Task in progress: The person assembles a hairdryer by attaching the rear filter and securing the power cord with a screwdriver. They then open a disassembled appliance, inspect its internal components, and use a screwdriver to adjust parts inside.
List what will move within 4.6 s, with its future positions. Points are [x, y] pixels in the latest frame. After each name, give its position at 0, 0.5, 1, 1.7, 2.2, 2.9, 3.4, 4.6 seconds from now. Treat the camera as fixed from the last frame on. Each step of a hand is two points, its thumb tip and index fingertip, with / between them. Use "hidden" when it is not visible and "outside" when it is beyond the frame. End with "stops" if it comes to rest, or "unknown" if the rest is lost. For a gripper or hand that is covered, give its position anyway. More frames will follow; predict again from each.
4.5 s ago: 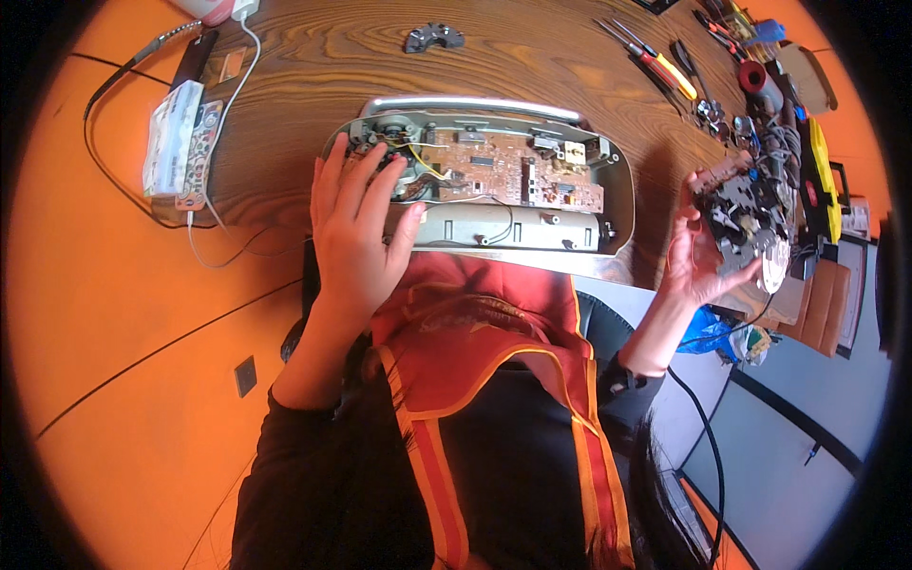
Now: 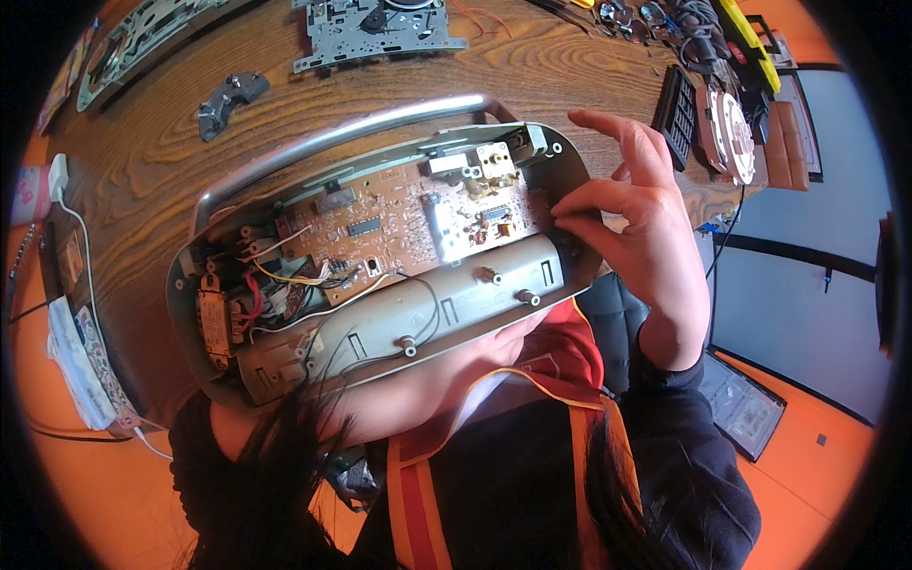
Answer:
open radio casing with circuit board: [382, 256] [382, 256] [382, 256] [403, 246] [405, 252] [407, 246] [362, 227] [362, 227]
right hand: [581, 222]/[573, 204] [573, 216]/[571, 197] [622, 141]/[626, 124] [594, 135]/[596, 124] [593, 135]/[595, 124] [612, 139]/[616, 119] [642, 196]/[657, 167] [559, 316]/[556, 296]

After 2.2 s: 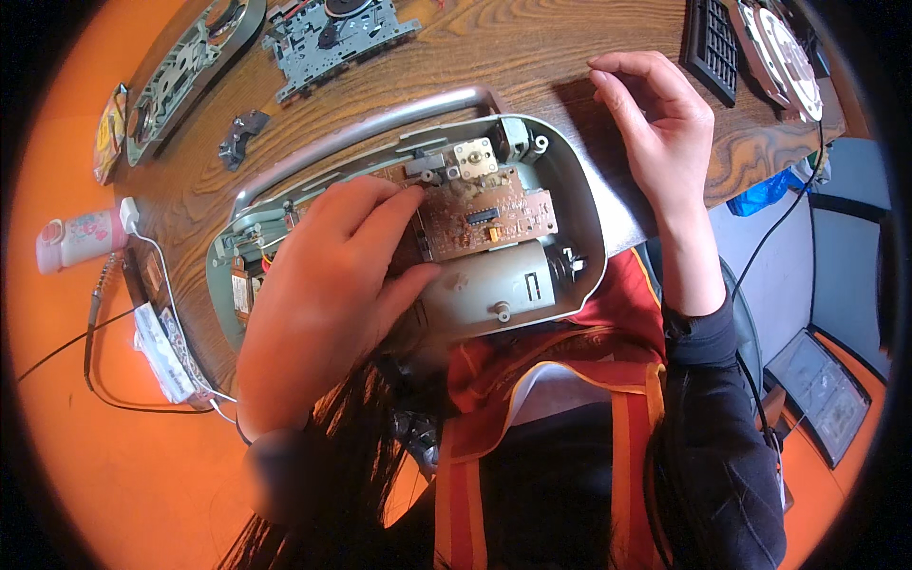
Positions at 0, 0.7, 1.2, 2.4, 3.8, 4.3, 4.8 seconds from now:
open radio casing with circuit board: [428, 235] [424, 230] [375, 214] stops
small screw: hidden hidden hidden [536, 279] [524, 152] stops
left hand: [415, 271]/[414, 203] [409, 252]/[403, 177] [403, 217]/[382, 127] [534, 321]/[530, 306] [578, 325]/[587, 274] stops
right hand: [598, 78]/[598, 64] [622, 78]/[618, 53] [654, 137]/[662, 95] [550, 297]/[543, 274] [567, 141]/[535, 124] [561, 143]/[536, 126] [563, 148]/[535, 125]

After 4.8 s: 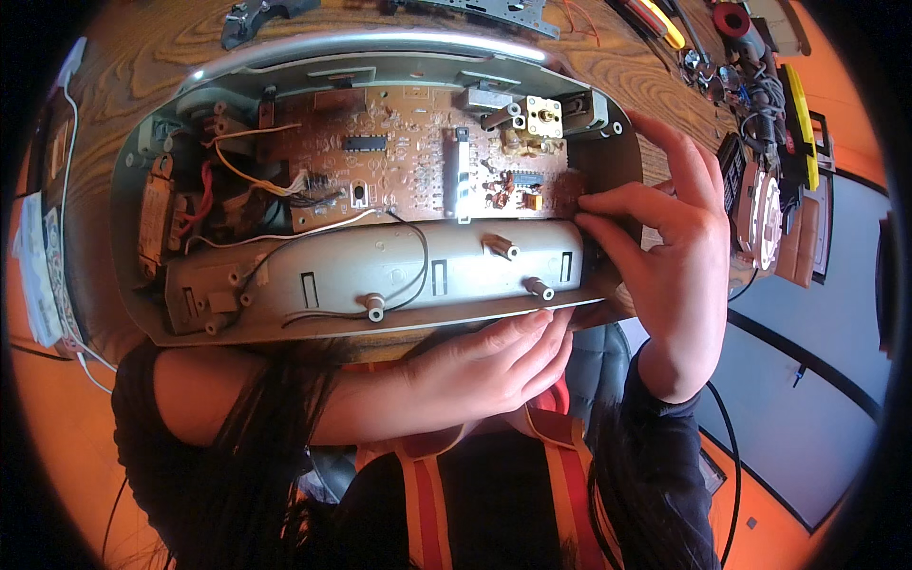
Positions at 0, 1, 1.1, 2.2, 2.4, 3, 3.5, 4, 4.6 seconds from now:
yellow-handled screwdriver: hidden outside [633, 0] outside outside [750, 118] [693, 86] [760, 168] [735, 170]
small screw: [576, 209] hidden hidden hidden hidden [573, 155] stops
left hand: [529, 368]/[556, 330] [508, 358]/[540, 326] [507, 358]/[538, 326] [512, 359]/[542, 325] [512, 356]/[543, 329] [521, 347]/[543, 321] [532, 351]/[550, 317] [534, 354]/[553, 317] [521, 358]/[540, 328]
right hand: [609, 222]/[605, 194] [637, 32]/[645, 15] [634, 31]/[643, 14] [682, 37]/[691, 20] [748, 55]/[743, 32] [809, 130]/[779, 65] [737, 76]/[696, 32] [826, 220]/[868, 190] [795, 206]/[872, 197]

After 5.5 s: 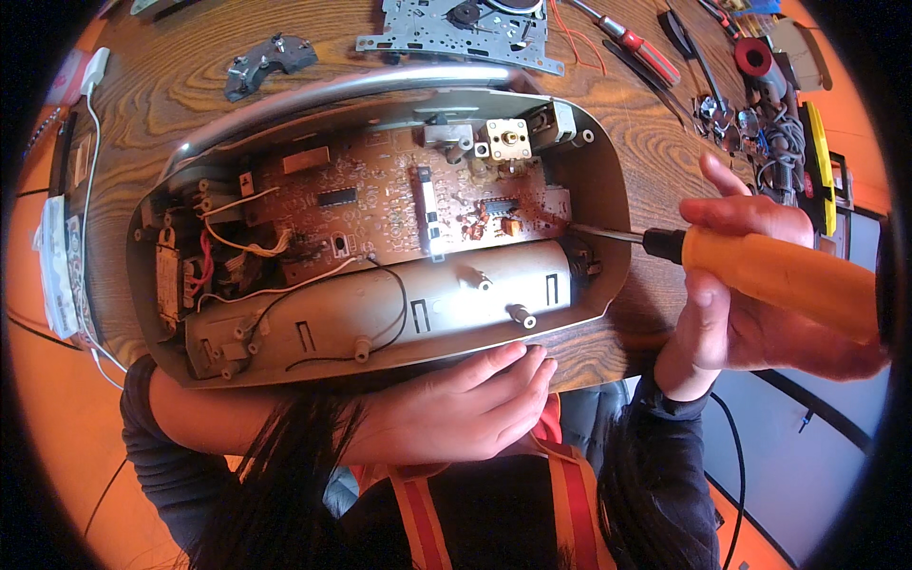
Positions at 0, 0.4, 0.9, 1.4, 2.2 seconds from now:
yellow-handled screwdriver: [727, 258] [728, 251] [726, 230] [728, 242] [726, 250]

